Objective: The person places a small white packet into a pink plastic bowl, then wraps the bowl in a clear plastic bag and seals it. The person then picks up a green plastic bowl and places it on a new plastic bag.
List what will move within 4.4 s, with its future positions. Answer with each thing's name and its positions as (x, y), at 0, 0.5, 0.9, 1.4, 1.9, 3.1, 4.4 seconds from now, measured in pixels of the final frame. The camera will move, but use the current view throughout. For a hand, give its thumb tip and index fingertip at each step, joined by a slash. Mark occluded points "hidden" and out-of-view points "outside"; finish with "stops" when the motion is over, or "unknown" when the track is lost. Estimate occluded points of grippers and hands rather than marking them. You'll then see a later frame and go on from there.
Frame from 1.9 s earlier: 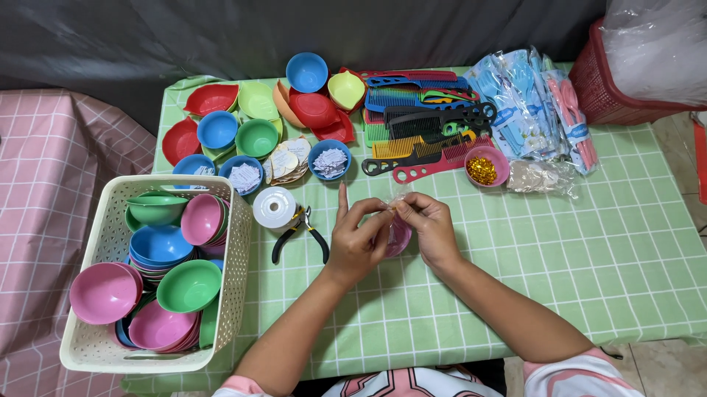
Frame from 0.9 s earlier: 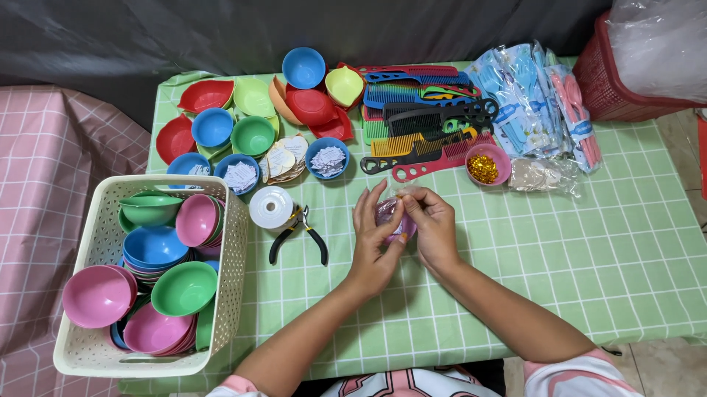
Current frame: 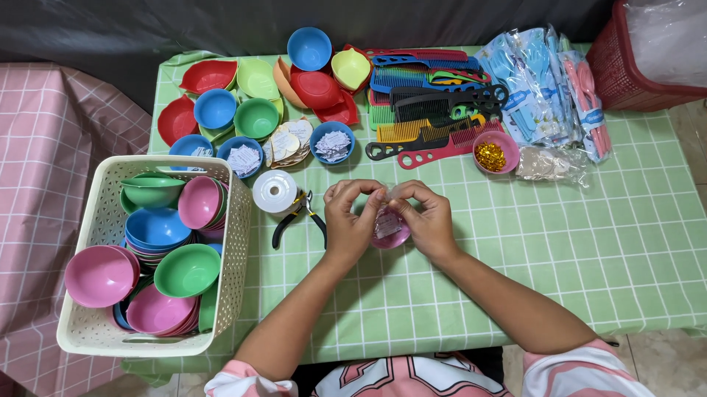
left hand: (381, 189)/(384, 192) (387, 198)/(387, 188) (387, 198)/(371, 184) (384, 196)/(376, 190) (385, 205)/(382, 204) (394, 201)/(398, 188) (388, 201)/(392, 185)
right hand: (387, 198)/(391, 205) (394, 191)/(396, 194) (392, 193)/(393, 193) (396, 189)/(396, 192) (391, 199)/(392, 202) (399, 186)/(399, 190) (396, 186)/(397, 182)

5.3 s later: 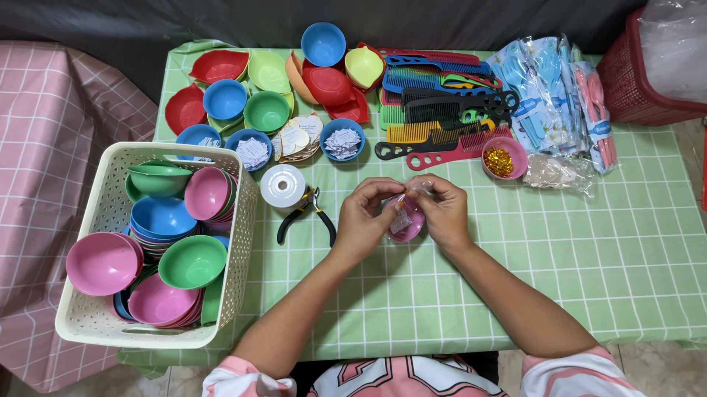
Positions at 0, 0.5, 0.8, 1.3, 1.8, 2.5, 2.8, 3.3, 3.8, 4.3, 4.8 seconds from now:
right hand: (405, 187)/(407, 184) (406, 187)/(408, 189) (405, 192)/(403, 199) (412, 194)/(398, 203) (409, 192)/(396, 203) (419, 186)/(415, 187) (415, 184)/(413, 186) (416, 182)/(415, 186) (411, 188)/(414, 164) (405, 192)/(420, 170) (407, 196)/(423, 176)

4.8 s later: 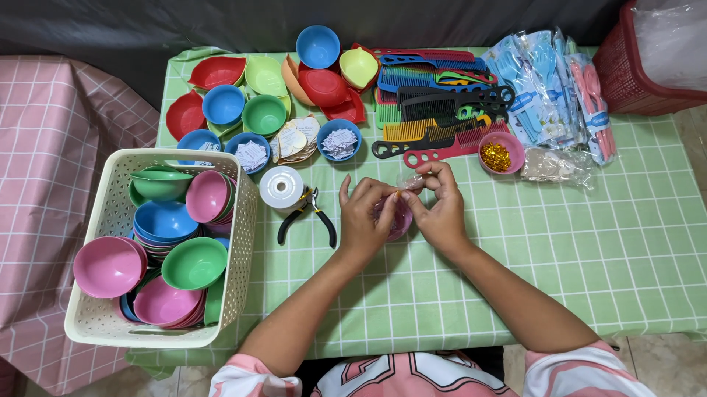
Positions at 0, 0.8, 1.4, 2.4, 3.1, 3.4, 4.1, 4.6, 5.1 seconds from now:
pink bowl wrapped in clear plastic with white packet: (398, 217) (377, 213) (391, 208) (658, 182) (644, 160) stops
clear plastic bag: hidden hidden hidden hidden hidden hidden hidden (411, 211) (392, 230)
left hand: (396, 194)/(399, 193) (377, 183)/(375, 190) (352, 172)/(372, 167) (398, 203)/(400, 195) (401, 209)/(401, 199) (402, 211)/(402, 199) (401, 203)/(400, 193) (401, 214)/(399, 187) (386, 195)/(373, 169)
right hand: (403, 194)/(418, 173) (379, 210)/(380, 186) (402, 197)/(396, 183) (676, 169)/(676, 165) (699, 136)/(706, 131) outside unknown

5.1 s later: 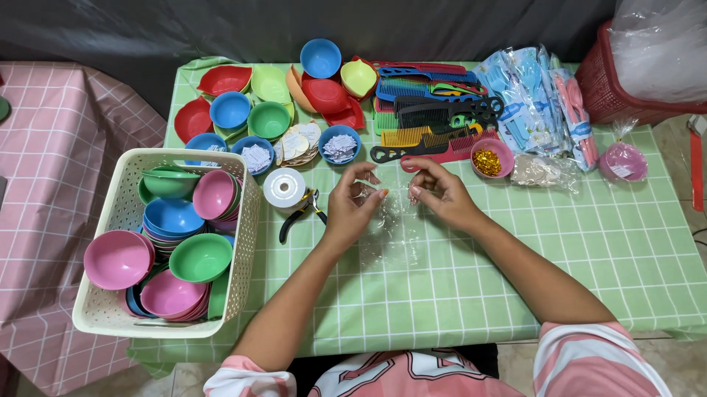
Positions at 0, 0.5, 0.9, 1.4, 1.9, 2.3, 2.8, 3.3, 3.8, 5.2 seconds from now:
clear plastic bag: (391, 227) (414, 233) (390, 246) (404, 256) (421, 250) (405, 241) (398, 242) (395, 243) (412, 249) (419, 239)
green plastic bowl: (201, 257) (201, 257) (201, 257) (201, 257) (201, 257) (201, 257) (206, 256) (300, 260) (354, 188) (392, 190)
left hand: (386, 193)/(374, 169) (392, 197)/(387, 202) (391, 202)/(379, 210) (382, 211)/(375, 220) (390, 212)/(388, 214) (379, 204)/(383, 191) (200, 286)/(210, 267) (298, 286)/(304, 281) (358, 218)/(362, 205) (373, 193)/(368, 188)
right hand: (412, 189)/(405, 160) (401, 195)/(398, 197) (400, 204)/(405, 215) (411, 205)/(416, 217) (412, 198)/(415, 209) (409, 193)/(411, 203) (409, 197)/(408, 205) (408, 194)/(406, 203) (407, 195)/(407, 207) (407, 187)/(410, 161)

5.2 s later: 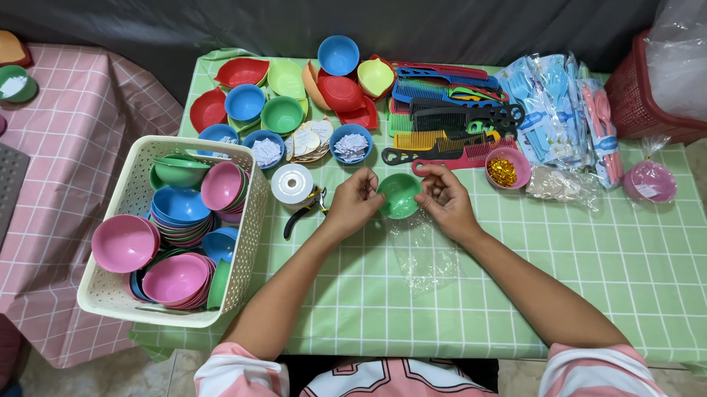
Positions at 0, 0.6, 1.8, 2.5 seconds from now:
green plastic bowl: (400, 195) (416, 190) (417, 197) (420, 196)
left hand: (379, 197)/(375, 192) (404, 203)/(393, 184) (402, 205)/(402, 176) (402, 195)/(409, 190)
right hand: (415, 194)/(419, 168) (428, 180)/(423, 165) (436, 181)/(418, 170) (441, 176)/(425, 170)

